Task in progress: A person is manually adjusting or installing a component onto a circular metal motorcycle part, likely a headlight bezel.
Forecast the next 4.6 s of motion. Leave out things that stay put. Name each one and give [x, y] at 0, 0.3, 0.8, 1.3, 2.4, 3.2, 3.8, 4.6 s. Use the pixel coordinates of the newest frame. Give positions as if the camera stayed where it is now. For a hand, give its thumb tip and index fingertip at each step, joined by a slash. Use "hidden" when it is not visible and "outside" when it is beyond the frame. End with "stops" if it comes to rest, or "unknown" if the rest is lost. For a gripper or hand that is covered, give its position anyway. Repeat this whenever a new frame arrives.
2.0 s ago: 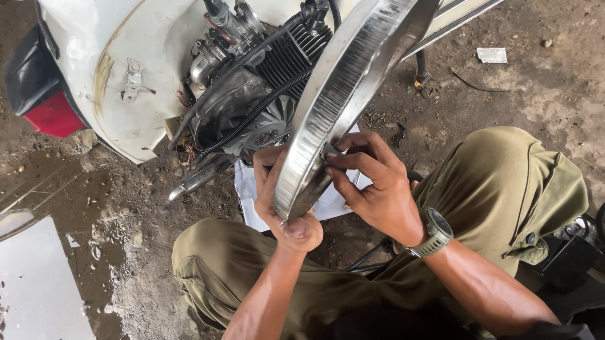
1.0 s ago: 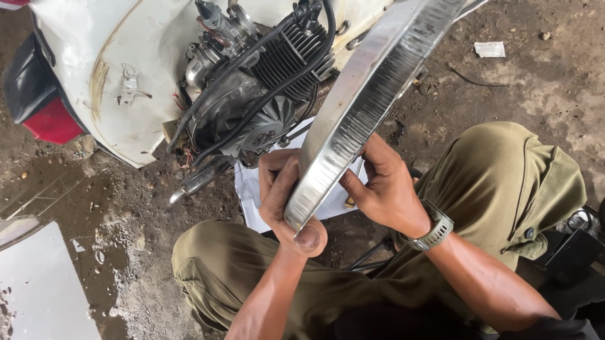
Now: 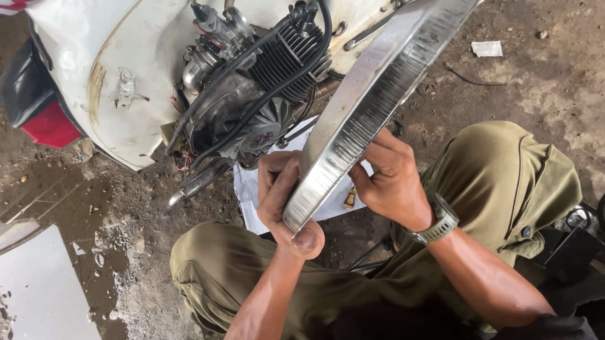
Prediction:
left hand: [300, 256]/[305, 159] [301, 257]/[305, 159] [300, 254]/[310, 157] [300, 253]/[296, 156] [298, 244]/[309, 148] [287, 226]/[300, 165] [285, 217]/[301, 151] [262, 212]/[301, 147]
right hand: [349, 157]/[340, 151] [347, 161]/[339, 162] [349, 158]/[345, 166] [345, 154]/[346, 167] [334, 160]/[334, 167] [331, 157]/[333, 171] [333, 156]/[330, 170] [334, 151]/[329, 172]

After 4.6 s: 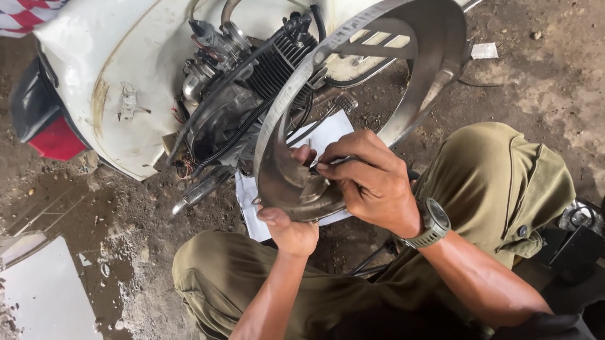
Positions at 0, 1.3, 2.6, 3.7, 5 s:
circular metal ring cover: [362, 102] [370, 103] [367, 105] [372, 102] [378, 107]
small dark piece of sandpaper: [316, 168] [311, 164] [317, 169] [324, 167] [331, 163]
left hand: [259, 219]/[296, 154] [271, 217]/[295, 153] [264, 223]/[288, 156] [253, 201]/[283, 147] [288, 202]/[272, 188]
right hand: [328, 158]/[323, 178] [327, 159]/[320, 173] [328, 168]/[327, 181] [335, 163]/[332, 177] [336, 169]/[339, 161]

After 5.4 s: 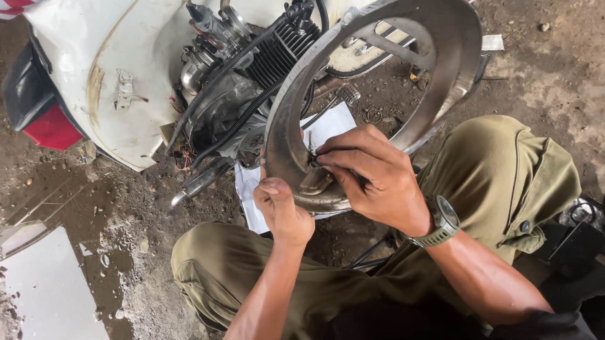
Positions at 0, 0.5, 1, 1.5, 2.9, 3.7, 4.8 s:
circular metal ring cover: [373, 99] [369, 107] [354, 100] [354, 104] [359, 102] [360, 109] [360, 120]
left hand: [266, 185]/[288, 195] [266, 167]/[311, 175] [250, 165]/[296, 164] [268, 164]/[300, 131] [285, 170]/[304, 141] [260, 160]/[298, 134] [272, 155]/[309, 137]
right hand: [327, 159]/[321, 163] [329, 152]/[318, 170] [339, 158]/[330, 166] [324, 170]/[324, 162] [322, 162]/[326, 157] [331, 155]/[327, 159] [344, 153]/[328, 172]

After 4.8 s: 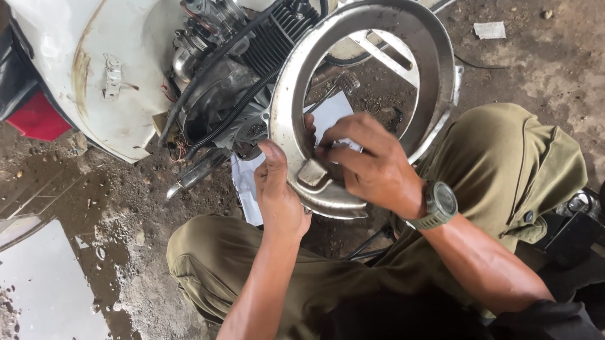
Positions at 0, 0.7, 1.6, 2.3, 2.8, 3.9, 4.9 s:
circular metal ring cover: [363, 108] [364, 110] [355, 111] [354, 115] [360, 119] [346, 118] [357, 103]
small dark piece of sandpaper: [321, 153] [320, 149] [307, 172] [304, 177] [307, 179] hidden [336, 153]
left hand: [271, 145]/[309, 127] [271, 145]/[308, 122] [273, 141]/[310, 128] [273, 140]/[312, 129] [284, 141]/[318, 130] [290, 145]/[313, 131] [269, 166]/[297, 124]
right hand: [346, 143]/[329, 163] [328, 146]/[321, 150] [316, 169]/[321, 178] [314, 172]/[316, 184] [320, 172]/[317, 182] [349, 143]/[341, 155] [344, 148]/[340, 151]

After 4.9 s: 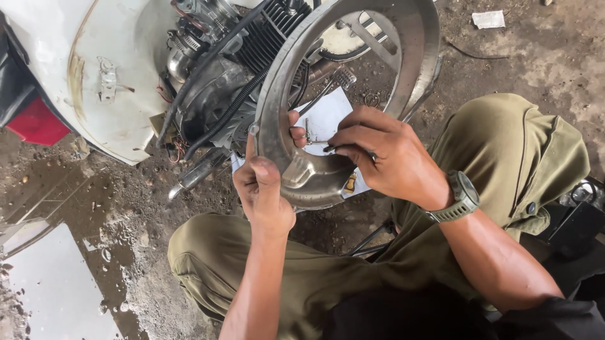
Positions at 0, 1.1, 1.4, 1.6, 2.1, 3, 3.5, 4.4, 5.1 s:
circular metal ring cover: [348, 96] [348, 84] [344, 89] [342, 93] [340, 92] [345, 86] [340, 87] [341, 86] [348, 83]
small dark piece of sandpaper: [330, 148] [311, 159] [329, 147] [317, 160] [313, 163] [330, 150] [313, 161] [318, 150] [317, 149]
left hand: [261, 163]/[289, 120] [285, 180]/[303, 136] [258, 171]/[282, 121] [252, 167]/[279, 122] [249, 165]/[277, 120] [246, 176]/[280, 129] [250, 179]/[271, 125] [260, 184]/[286, 135] [270, 185]/[295, 138]
right hand: [338, 143]/[334, 146] [317, 164]/[315, 163] [334, 145]/[330, 144] [328, 149]/[323, 167] [320, 162]/[318, 176] [336, 145]/[330, 147] [326, 157]/[317, 165] [329, 149]/[324, 153] [328, 149]/[322, 148]

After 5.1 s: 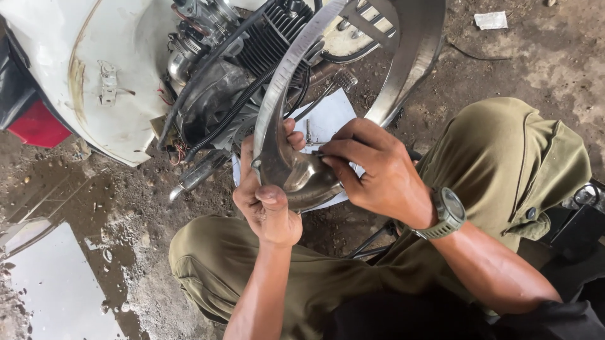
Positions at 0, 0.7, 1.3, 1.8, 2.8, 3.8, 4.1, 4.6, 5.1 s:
circular metal ring cover: [350, 89] [359, 95] [351, 98] [346, 100] [358, 108] [361, 111] [358, 108] [357, 111] [357, 106]
small dark piece of sandpaper: [318, 153] [316, 164] [316, 165] [303, 178] [303, 179] [307, 177] [305, 177] [309, 178] [316, 172]
left hand: [271, 192]/[296, 144] [255, 176]/[283, 132] [254, 165]/[279, 118] [261, 153]/[292, 119] [272, 151]/[305, 126] [273, 148]/[307, 125] [277, 149]/[303, 123] [280, 145]/[309, 125] [285, 151]/[313, 127]
right hand: [329, 154]/[323, 153] [328, 159]/[319, 168] [328, 157]/[318, 166] [319, 171]/[309, 187] [313, 168]/[310, 181] [316, 163]/[312, 180] [320, 160]/[311, 178] [314, 170]/[317, 183] [324, 169]/[324, 177]

